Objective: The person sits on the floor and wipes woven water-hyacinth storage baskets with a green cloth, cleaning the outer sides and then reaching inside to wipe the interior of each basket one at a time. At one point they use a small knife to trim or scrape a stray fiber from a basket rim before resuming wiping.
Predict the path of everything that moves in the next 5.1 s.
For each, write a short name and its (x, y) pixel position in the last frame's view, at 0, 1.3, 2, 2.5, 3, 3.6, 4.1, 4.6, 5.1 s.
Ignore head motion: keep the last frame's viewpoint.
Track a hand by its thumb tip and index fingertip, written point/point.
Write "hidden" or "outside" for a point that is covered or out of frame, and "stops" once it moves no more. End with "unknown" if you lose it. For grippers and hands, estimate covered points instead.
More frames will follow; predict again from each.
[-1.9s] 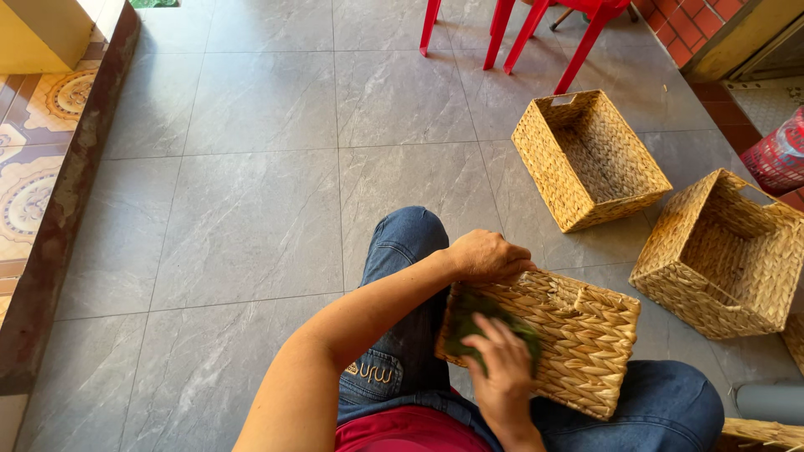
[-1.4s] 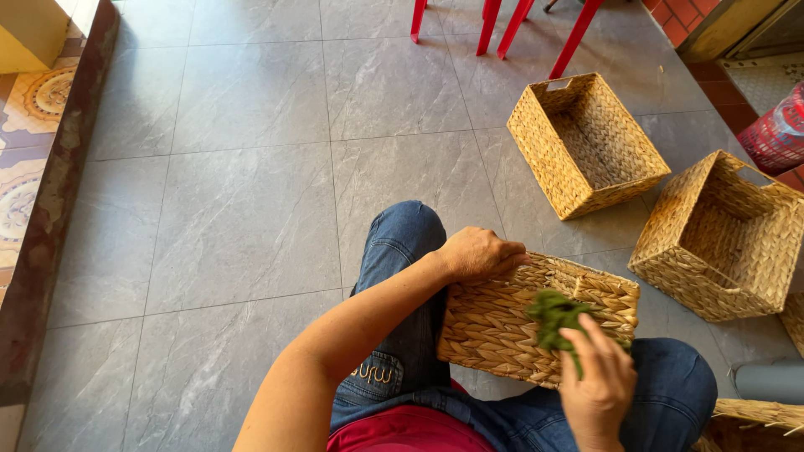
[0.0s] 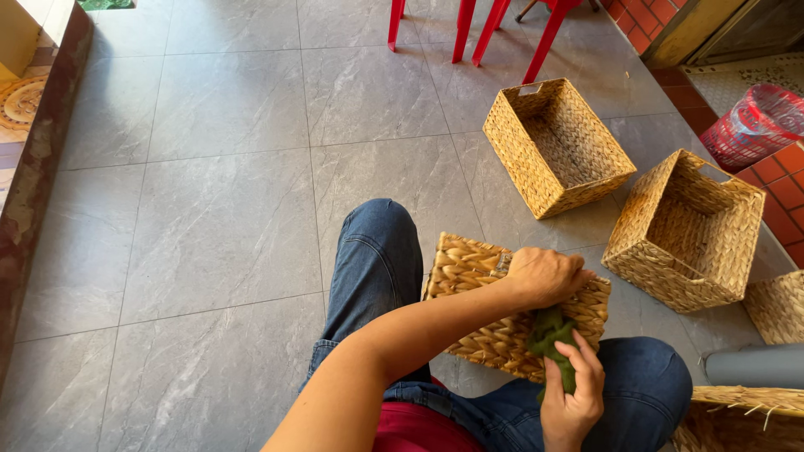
woven rectangular basket: (509, 314) (575, 321) (543, 308) (542, 297) (538, 295) (479, 265) (400, 170) (386, 161) (363, 155)
woven rectangular basket: (558, 148) (558, 148) (558, 148) (558, 148) (558, 148) (558, 148) (575, 126) (566, 143) (540, 158)
green cloth: (553, 339) outside outside (545, 315) (556, 317) (647, 269) (541, 224) (521, 233) (561, 200)
left hand: (594, 276)/(570, 273) (435, 184)/(449, 209) (427, 189)/(423, 215) (425, 191)/(409, 211) (409, 203)/(399, 225) (380, 188)/(382, 208) (322, 172)/(323, 187) (303, 167)/(304, 176) (255, 172)/(251, 189)
right hand: (546, 356)/(562, 344) outside (717, 447)/(729, 439) (506, 336)/(518, 327) (553, 344)/(548, 331) (650, 240)/(662, 238) (542, 205)/(572, 179) (524, 209)/(538, 202) (583, 178)/(573, 181)

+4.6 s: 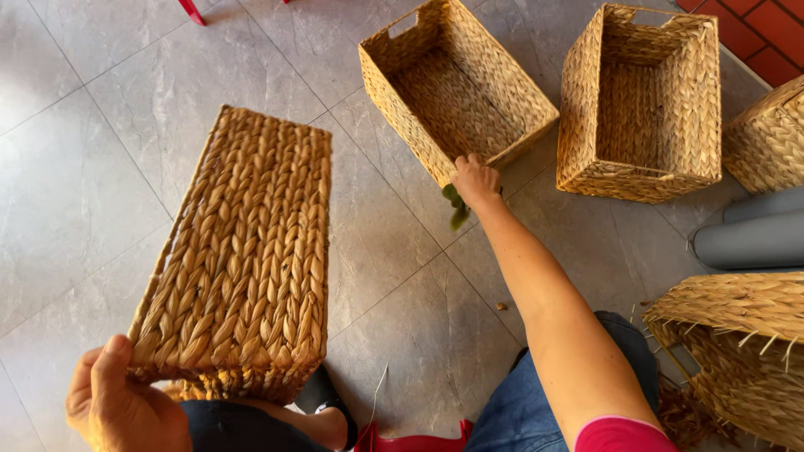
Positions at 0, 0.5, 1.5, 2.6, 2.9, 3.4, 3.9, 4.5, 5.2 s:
woven rectangular basket: (239, 251) (200, 271) (340, 288) (496, 362) (483, 371) (470, 378) (479, 360) (470, 379) (478, 366)
woven rectangular basket: (457, 90) (430, 142) (475, 262) (456, 217) stops
green cloth: (457, 205) (481, 173) (452, 386) (340, 402) (398, 406) (621, 321) (371, 401) (615, 349) (346, 428)
left hand: (120, 353)/(130, 363) (47, 419)/(59, 443) (155, 354)/(158, 377) (332, 310)/(335, 314) (339, 328)/(335, 329) (340, 325)/(346, 316) (339, 320)/(344, 314) (352, 325)/(351, 316) (339, 326)/(344, 312)
right hand: (449, 175)/(461, 159) (495, 135)/(485, 142) (431, 364)/(434, 356) outside/(326, 430) (429, 420)/(404, 424) (620, 352)/(655, 335) outside (622, 368)/(635, 357) outside

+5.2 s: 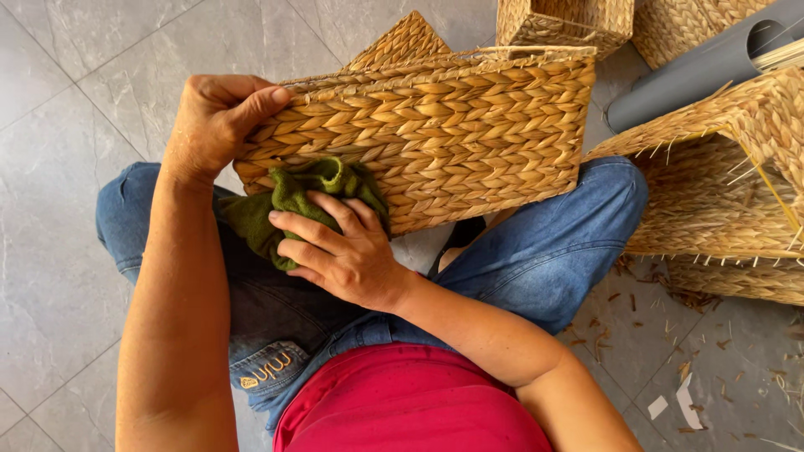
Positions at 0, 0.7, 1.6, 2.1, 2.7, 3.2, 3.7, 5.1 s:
woven rectangular basket: (421, 144) (414, 150) (416, 148) (416, 150) (410, 148) (418, 146) (433, 138) (434, 133)
green cloth: (299, 205) (513, 148) (550, 101) (439, 112) (537, 76) (475, 136) (335, 208) (423, 119)
left hand: (284, 91)/(289, 93) (296, 88)/(298, 92) (296, 89)/(301, 95) (275, 68)/(294, 90) (291, 78)/(299, 93) (281, 65)/(294, 86) (289, 73)/(297, 94) (276, 61)/(286, 66)
right hand: (291, 266)/(283, 246) (455, 189)/(491, 157) (522, 134)/(536, 113) (386, 157)/(386, 137) (506, 117)/(522, 94) (430, 180)/(438, 163) (341, 262)/(320, 240) (418, 161)/(411, 142)

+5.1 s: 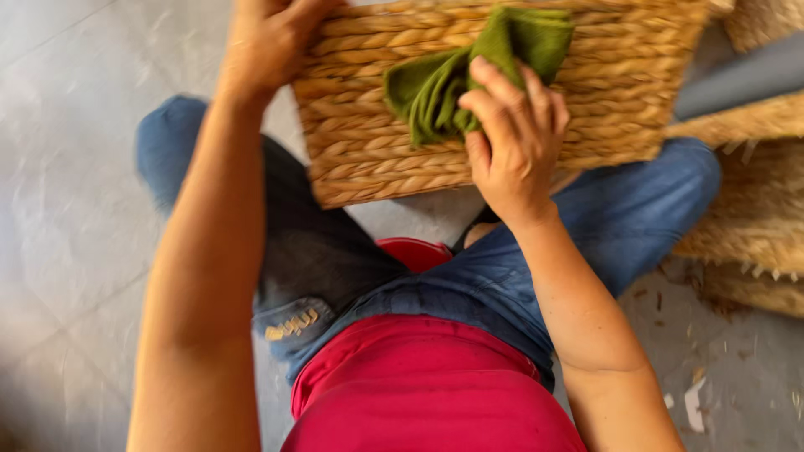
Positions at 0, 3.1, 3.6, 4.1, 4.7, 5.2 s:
woven rectangular basket: (490, 94) hidden (520, 20) (434, 19) (451, 7) (451, 7)
green cloth: (475, 78) outside stops
small black-handled knife: hidden hidden hidden hidden (525, 138) (431, 132)

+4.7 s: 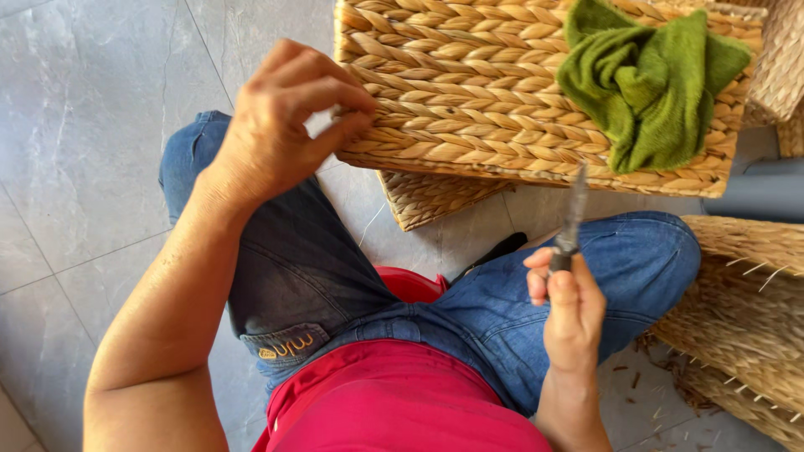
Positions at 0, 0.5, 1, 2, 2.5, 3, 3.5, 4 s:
green cloth: (647, 85) (647, 85) (647, 85) (647, 85) (647, 85) (647, 85) (581, 60) (438, 147)
small black-handled knife: (568, 236) (482, 213) (468, 210) (517, 248) outside outside outside outside
left hand: (365, 121)/(368, 108) (413, 155)/(404, 138) (409, 163)/(408, 141) (327, 80)/(315, 63) unknown
right hand: (557, 276)/(536, 263) (489, 256)/(512, 217) (482, 246)/(491, 207) (537, 291)/(544, 255) outside outside (548, 83)/(584, 43) (440, 194)/(463, 153)

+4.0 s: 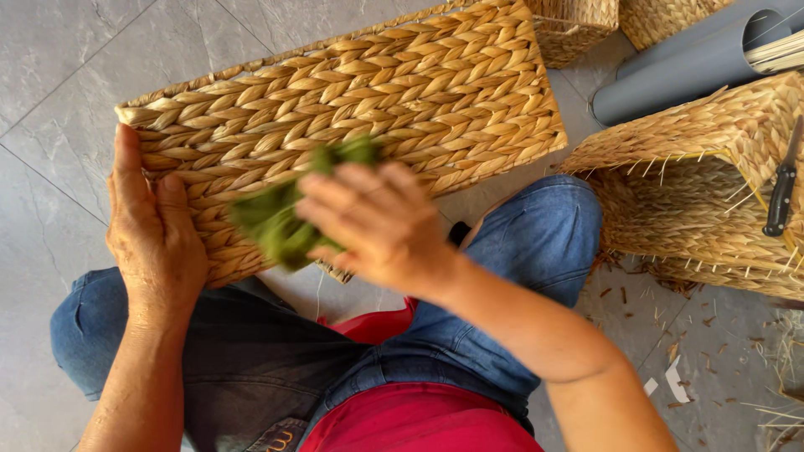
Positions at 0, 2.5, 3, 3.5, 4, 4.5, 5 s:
woven rectangular basket: (342, 132) (363, 148) stops
green cloth: (295, 211) (506, 103) (502, 91) (507, 92) (530, 96) (537, 109) (535, 108)
right hand: (324, 248)/(319, 206) (523, 107)/(537, 73) (520, 87)/(536, 54) (525, 87)/(541, 54) (555, 82)/(575, 47) (561, 79)/(557, 54) (556, 79)/(555, 54)

